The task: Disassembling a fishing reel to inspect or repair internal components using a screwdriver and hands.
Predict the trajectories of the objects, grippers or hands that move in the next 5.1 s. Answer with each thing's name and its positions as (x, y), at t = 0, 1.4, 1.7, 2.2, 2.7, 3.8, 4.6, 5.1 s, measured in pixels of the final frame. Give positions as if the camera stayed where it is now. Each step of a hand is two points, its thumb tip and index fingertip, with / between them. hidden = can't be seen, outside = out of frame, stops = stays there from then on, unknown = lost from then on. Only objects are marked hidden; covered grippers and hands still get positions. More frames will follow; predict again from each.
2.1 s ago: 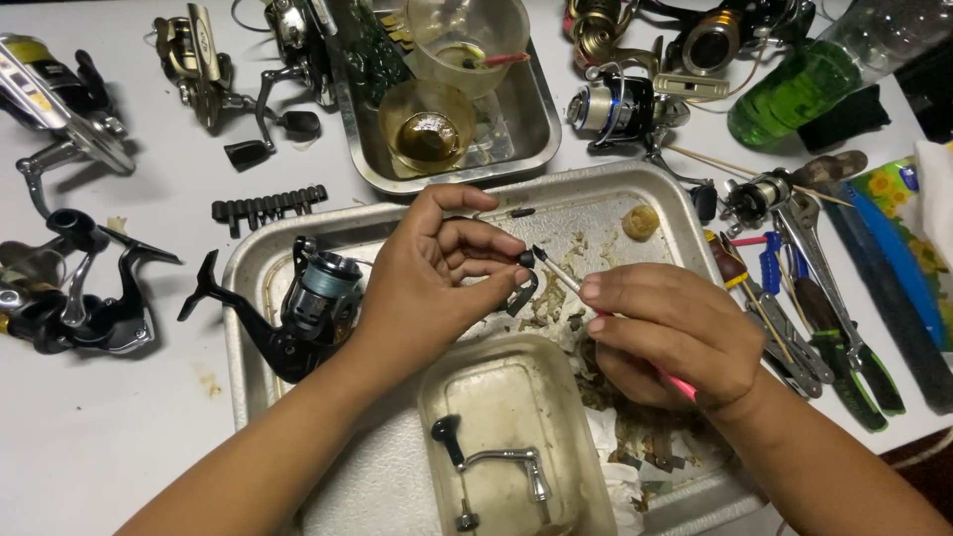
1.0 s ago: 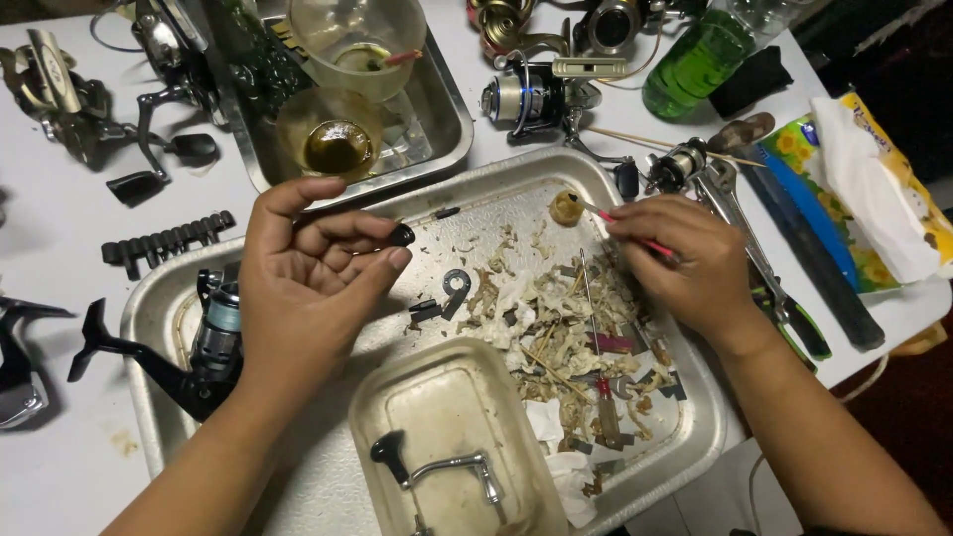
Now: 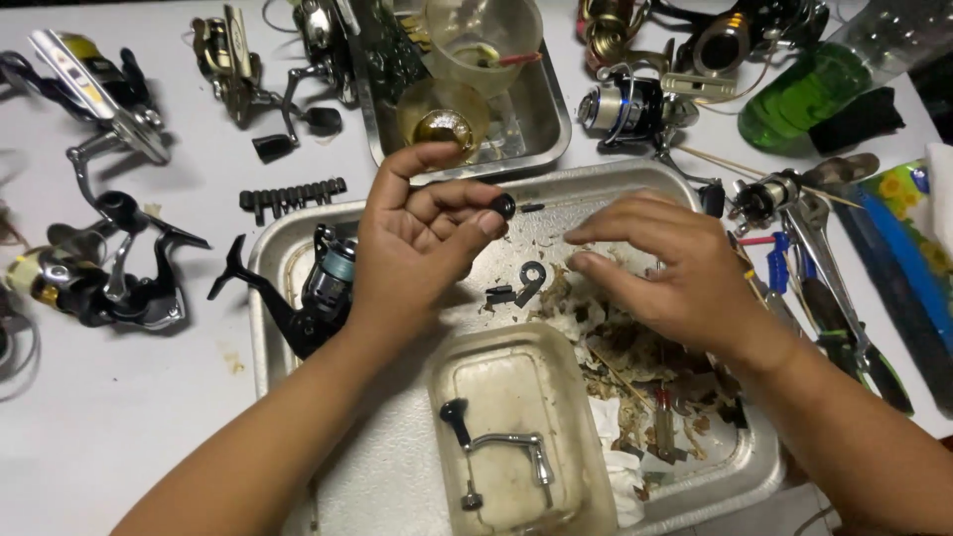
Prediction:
small black bushing: (503, 205) (586, 165) (607, 141) (593, 151) (575, 185) (564, 190) (576, 181) (592, 173)
round black drag knob: hidden (465, 262) (465, 262) (464, 260) (544, 225) (510, 201) (523, 209) (525, 217)
left hand: (499, 227)/(460, 158) (520, 239)/(504, 156) (472, 279)/(446, 242) (465, 280)/(432, 269) (540, 265)/(545, 200) (498, 218)/(518, 204) (526, 240)/(528, 197) (530, 256)/(532, 200)
right hand: (577, 266)/(576, 242) (597, 180)/(604, 165) (623, 159)/(629, 141) (609, 169)/(613, 147) (591, 197)/(592, 175) (579, 201)/(579, 180) (589, 193)/(593, 171) (607, 185)/(610, 167)

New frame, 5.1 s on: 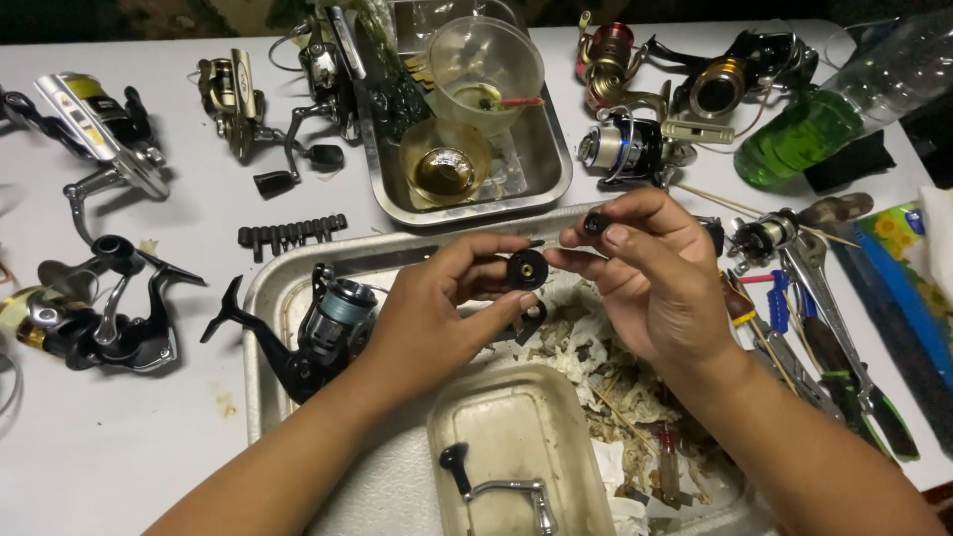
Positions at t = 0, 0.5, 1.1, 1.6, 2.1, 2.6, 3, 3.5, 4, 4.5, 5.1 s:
small black bushing: (594, 223) (581, 232) (550, 259) (528, 265) (529, 264) (529, 265) (529, 268) (530, 271) (531, 273) hidden hidden
round black drag knob: (527, 270) (524, 268) (521, 266) (515, 266) (519, 264) (517, 266) (518, 268) (520, 271) (522, 274) (521, 268) (490, 238)
left hand: (532, 306)/(533, 249) (528, 307)/(527, 248) (529, 303)/(526, 246) (528, 304)/(522, 244) (523, 300)/(523, 241) (523, 300)/(522, 247) (526, 303)/(522, 248) (524, 303)/(522, 253) (522, 305)/(522, 253) (524, 308)/(518, 248) (493, 272)/(489, 211)
right hand: (609, 236)/(612, 219) (598, 244)/(598, 227) (561, 270)/(562, 249) (529, 281)/(530, 266) (531, 280)/(531, 258) (526, 280)/(532, 259) (530, 278)/(533, 259) (528, 285)/(540, 267) (528, 288)/(540, 274) (550, 282)/(541, 253) (544, 310)/(530, 298)

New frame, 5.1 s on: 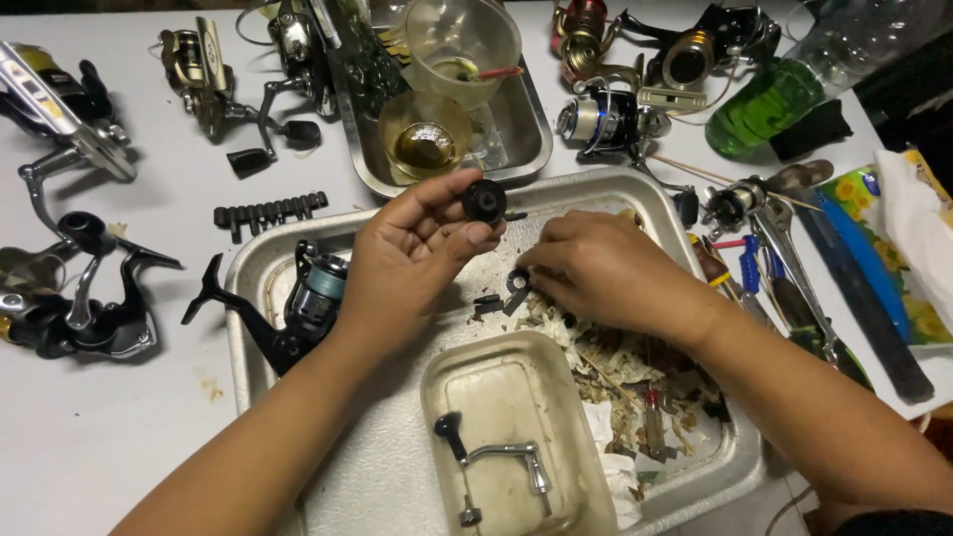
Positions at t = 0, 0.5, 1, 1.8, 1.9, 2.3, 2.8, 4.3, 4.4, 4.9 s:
round black drag knob: (484, 201) (488, 202) (503, 216) (502, 216) (501, 215) (506, 221) (513, 229) (530, 249) stops
flat black ring plate: (518, 280) (524, 289) (560, 230) (543, 233) (542, 233) (542, 222) (555, 238) (543, 249) (538, 249) (531, 248)
left hand: (488, 237)/(479, 178) (491, 237)/(480, 175) (502, 248)/(496, 192) (499, 240)/(499, 198) (498, 241)/(497, 197) (500, 240)/(505, 199) (507, 249)/(514, 202) (524, 275)/(529, 224) stops
right hand: (534, 280)/(520, 269) (535, 281)/(530, 279) (577, 238)/(583, 234) (561, 239)/(553, 203) (558, 241)/(551, 201) (560, 239)/(553, 194) (572, 249)/(575, 242) (557, 269)/(563, 257) (556, 268)/(559, 258) (543, 270)/(540, 260)

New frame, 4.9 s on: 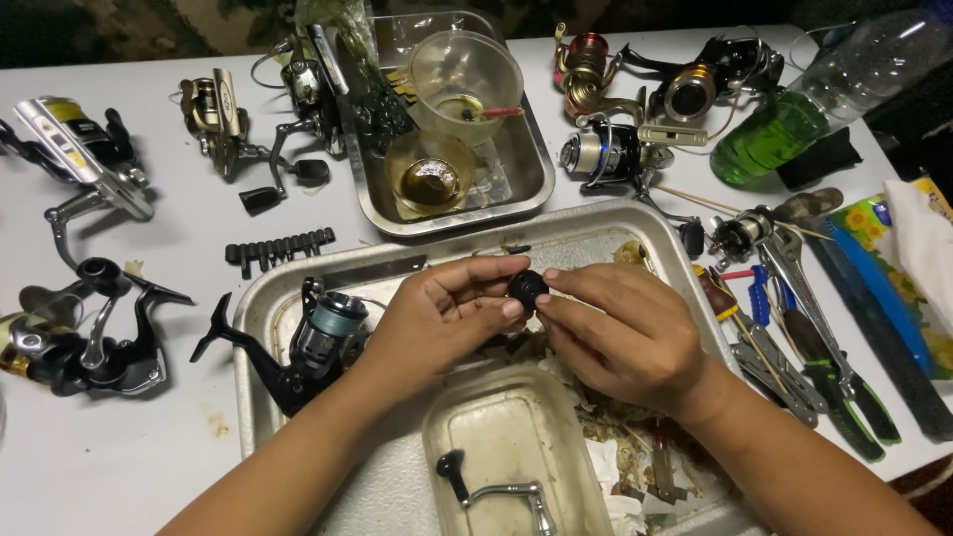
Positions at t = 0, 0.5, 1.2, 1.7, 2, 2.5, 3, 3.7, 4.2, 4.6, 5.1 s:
round black drag knob: (526, 289) (527, 292) (529, 302) (526, 305) (513, 283) (476, 235) (474, 237) (531, 306) (529, 309) stops
left hand: (518, 317)/(524, 266) (519, 319)/(525, 268) (517, 319)/(530, 277) (514, 314)/(522, 278) (501, 297)/(506, 244) (467, 258)/(463, 203) (462, 260)/(461, 207) (518, 318)/(529, 281) (516, 316)/(525, 295) stops
right hand: (540, 312)/(537, 303) (538, 313)/(538, 309) (549, 296)/(545, 275) (542, 305)/(539, 275) (562, 276)/(556, 245) (490, 316)/(493, 314) (477, 331)/(488, 326) (544, 287)/(541, 281) (537, 295)/(532, 288) stops

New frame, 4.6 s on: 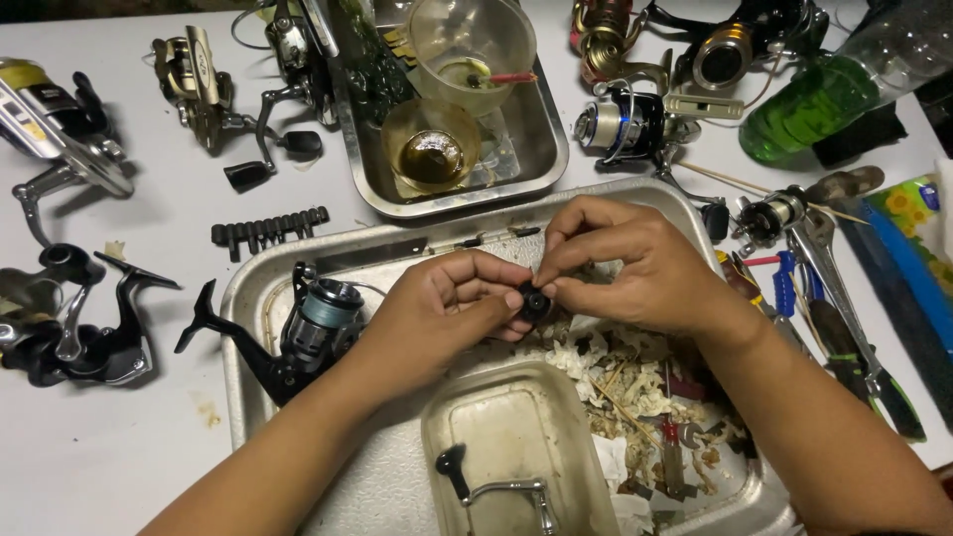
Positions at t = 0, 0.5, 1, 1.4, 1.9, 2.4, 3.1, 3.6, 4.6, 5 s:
round black drag knob: (535, 302) (533, 308) (532, 303) (527, 280) (467, 216) (511, 251) (522, 277) stops
screwdriver with clear and red handle: (669, 420) (669, 420) (669, 420) (669, 420) (669, 420) (669, 420) (820, 386) outside (760, 267) (753, 271)
left hand: (519, 302)/(531, 283) (522, 307)/(535, 289) (519, 305)/(532, 286) (511, 289)/(522, 265) (451, 230)/(451, 199) (493, 268)/(487, 237) (507, 289)/(521, 247) (502, 290)/(519, 248) (511, 292)/(526, 252) (516, 293)/(528, 252)
right hand: (544, 287)/(535, 276) (545, 292)/(535, 285) (541, 287)/(535, 280) (558, 246)/(545, 231) (679, 207)/(678, 169) (703, 439)/(695, 417) (810, 423)/(825, 376) outside (841, 284)/(866, 231) (823, 284)/(853, 235)

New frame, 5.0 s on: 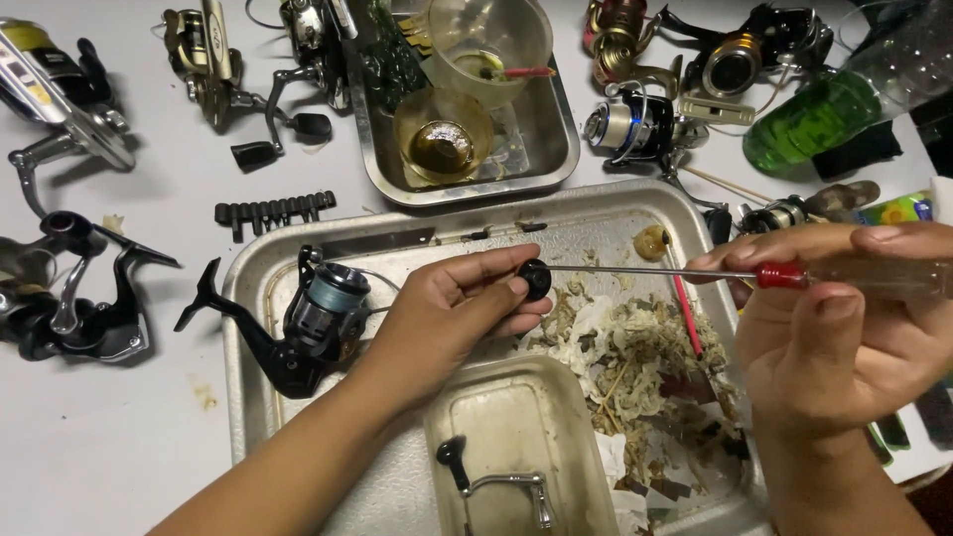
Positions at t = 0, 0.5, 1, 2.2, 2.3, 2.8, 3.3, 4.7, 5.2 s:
round black drag knob: (533, 278) (534, 282) (533, 284) (525, 282) (523, 282) (523, 282) (523, 283) (489, 227) (483, 225)
screwdriver with clear and red handle: (762, 274) (760, 278) (737, 283) (714, 253) (707, 247) (703, 256) (703, 242) (615, 230) (607, 228)
left hand: (523, 288)/(534, 249) (522, 291)/(536, 251) (523, 291)/(536, 255) (518, 293)/(528, 254) (518, 290)/(528, 252) (517, 291)/(527, 252) (519, 291)/(529, 252) (479, 250)/(474, 192) (477, 247)/(473, 191)
right hand: (832, 289)/(865, 242) (832, 293)/(861, 247) (792, 297)/(911, 221) (805, 255)/(859, 207) (823, 255)/(880, 182) (809, 250)/(872, 193) (804, 243)/(862, 186) (639, 228)/(673, 164) (631, 225)/(661, 164)

